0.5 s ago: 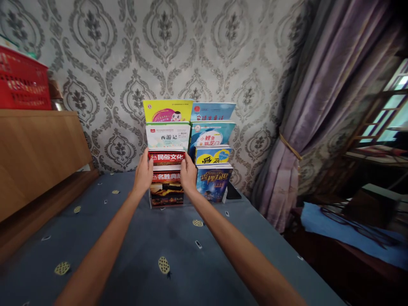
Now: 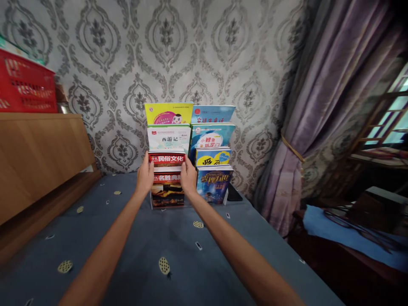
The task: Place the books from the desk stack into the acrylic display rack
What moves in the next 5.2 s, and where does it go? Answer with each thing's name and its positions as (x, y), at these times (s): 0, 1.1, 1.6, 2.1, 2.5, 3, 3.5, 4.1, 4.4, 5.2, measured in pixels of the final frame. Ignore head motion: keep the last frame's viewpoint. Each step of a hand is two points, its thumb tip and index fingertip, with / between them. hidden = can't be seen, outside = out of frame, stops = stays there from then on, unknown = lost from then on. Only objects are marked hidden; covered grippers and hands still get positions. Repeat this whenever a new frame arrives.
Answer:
left hand: (152, 161)/(150, 149) (148, 164)/(144, 150) (165, 227)/(169, 222) (165, 226)/(169, 222) (166, 226)/(168, 222) (165, 225)/(167, 221) (155, 190)/(146, 178) (160, 185)/(153, 173) (158, 184)/(155, 174) (158, 175)/(149, 162)
right hand: (183, 162)/(182, 153) (187, 169)/(186, 156) (179, 238)/(175, 238) (180, 240)/(177, 240) (180, 240)/(177, 239) (182, 236)/(179, 236) (177, 197)/(189, 177) (173, 184)/(187, 170) (172, 184)/(185, 171) (173, 176)/(185, 163)

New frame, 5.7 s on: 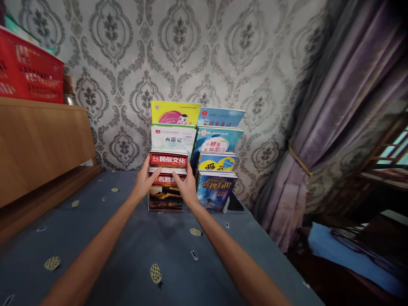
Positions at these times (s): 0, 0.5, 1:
left hand: (160, 168)/(153, 151) (137, 198)/(135, 189) (136, 210)/(136, 205)
right hand: (173, 171)/(186, 159) (233, 195)/(231, 189) (229, 201)/(240, 197)

